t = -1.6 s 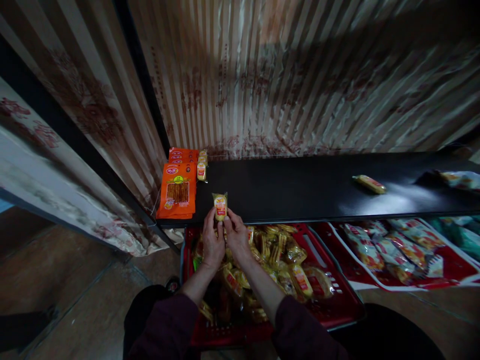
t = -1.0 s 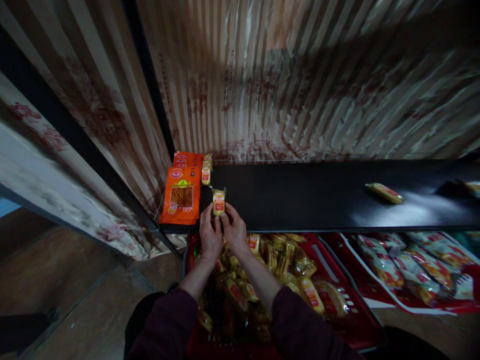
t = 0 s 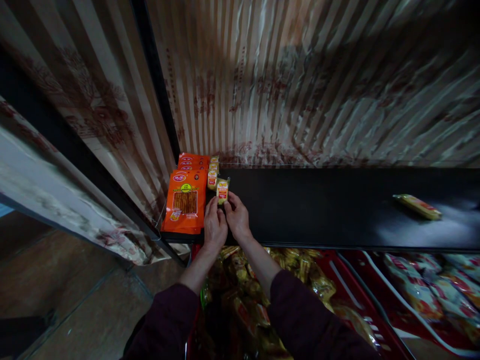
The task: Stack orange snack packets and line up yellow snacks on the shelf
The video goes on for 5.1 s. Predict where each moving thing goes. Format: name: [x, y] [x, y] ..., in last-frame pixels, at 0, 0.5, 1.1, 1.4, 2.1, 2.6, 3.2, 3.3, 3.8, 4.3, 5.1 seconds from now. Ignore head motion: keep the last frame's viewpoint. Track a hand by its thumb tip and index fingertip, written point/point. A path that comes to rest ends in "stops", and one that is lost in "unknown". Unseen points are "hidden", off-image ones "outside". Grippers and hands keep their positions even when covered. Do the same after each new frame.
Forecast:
yellow wrapped snack cake: [222, 191] [217, 187] [215, 186] [214, 187] [213, 185] stops
left hand: [219, 210]/[219, 197] [217, 202]/[217, 194] [217, 200]/[217, 193] stops
right hand: [226, 202]/[225, 193] [221, 199]/[220, 190] [218, 197]/[218, 189] [217, 197]/[217, 189] [217, 197]/[216, 192] [217, 197]/[216, 194] [217, 196]/[216, 193] [217, 196]/[216, 193] [217, 196]/[216, 194] [217, 196]/[216, 194] [219, 199]/[217, 193]

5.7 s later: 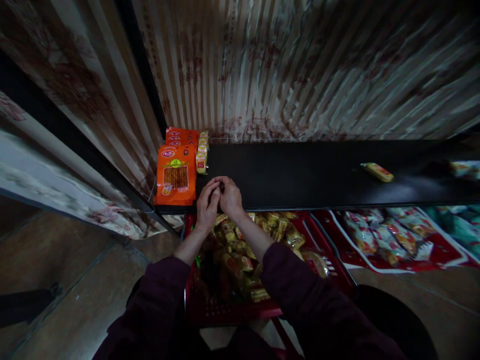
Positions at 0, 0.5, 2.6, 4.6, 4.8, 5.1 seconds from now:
yellow wrapped snack cake: hidden hidden [236, 240] [231, 232] [232, 230] [232, 226]
left hand: [218, 190]/[221, 184] [228, 227]/[235, 222] [233, 245]/[241, 230] unknown
right hand: [219, 188]/[213, 181] [229, 223]/[223, 213] [244, 230]/[241, 225] [233, 239]/[235, 230] [235, 239]/[238, 229] [237, 243]/[239, 229]

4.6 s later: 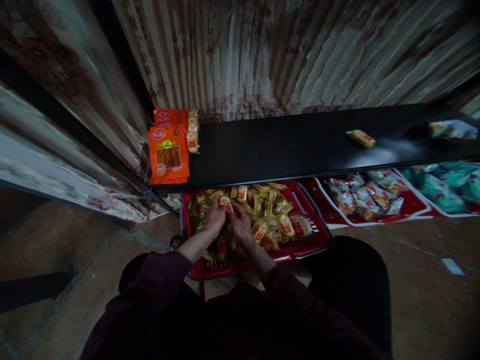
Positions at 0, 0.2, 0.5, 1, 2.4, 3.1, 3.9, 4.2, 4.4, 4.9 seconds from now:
yellow wrapped snack cake: [226, 204] [227, 203] [226, 198] [225, 191] [227, 166] [222, 158] [214, 153] [207, 150] [205, 145] [197, 143]
right hand: [228, 210]/[230, 203] [230, 209]/[232, 201] [231, 211]/[233, 200] [228, 209]/[228, 194] [226, 182]/[230, 168] [222, 171]/[226, 158] [219, 162]/[219, 155] [212, 158]/[215, 150] [210, 155]/[211, 148] [203, 153]/[203, 145]

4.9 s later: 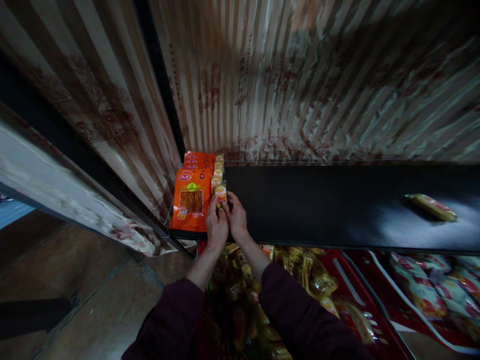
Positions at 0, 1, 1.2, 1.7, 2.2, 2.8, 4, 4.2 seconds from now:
left hand: [220, 208]/[219, 196] [221, 205]/[219, 194] [222, 205]/[221, 194] [223, 204]/[223, 194] [223, 204]/[224, 194] [227, 210]/[230, 200] [255, 323]/[253, 300] [255, 325]/[255, 304]
right hand: [225, 203]/[226, 193] [222, 203]/[220, 198] [223, 204]/[220, 200] [223, 205]/[220, 200] [224, 205]/[220, 198] [231, 212]/[226, 202] [282, 336]/[275, 306] [299, 336]/[299, 306]

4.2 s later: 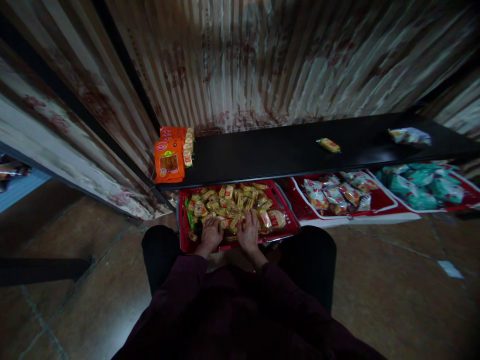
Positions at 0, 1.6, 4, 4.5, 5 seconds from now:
left hand: [221, 229]/[221, 220] [230, 218]/[229, 209] [224, 212]/[226, 211] unknown

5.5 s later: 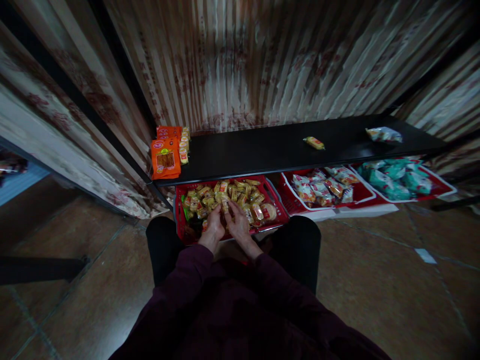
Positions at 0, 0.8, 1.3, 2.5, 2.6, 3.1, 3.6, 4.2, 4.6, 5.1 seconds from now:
yellow wrapped snack cake: [225, 204] [229, 202] [227, 201] [212, 186] [209, 183] [195, 166] [190, 158] [189, 157] [186, 157] [185, 157]
left hand: [222, 204]/[225, 205] [226, 207]/[225, 202] [227, 210]/[224, 202] [208, 195]/[209, 188] [206, 192]/[207, 185] [191, 175]/[192, 170] [185, 165]/[187, 162] [184, 167]/[186, 161] stops
right hand: [227, 212]/[226, 202] [230, 210]/[230, 200] [230, 208]/[229, 199] [215, 194]/[213, 185] [212, 191]/[210, 183] [198, 173]/[197, 165] [193, 165]/[192, 159] [192, 165]/[190, 158] stops

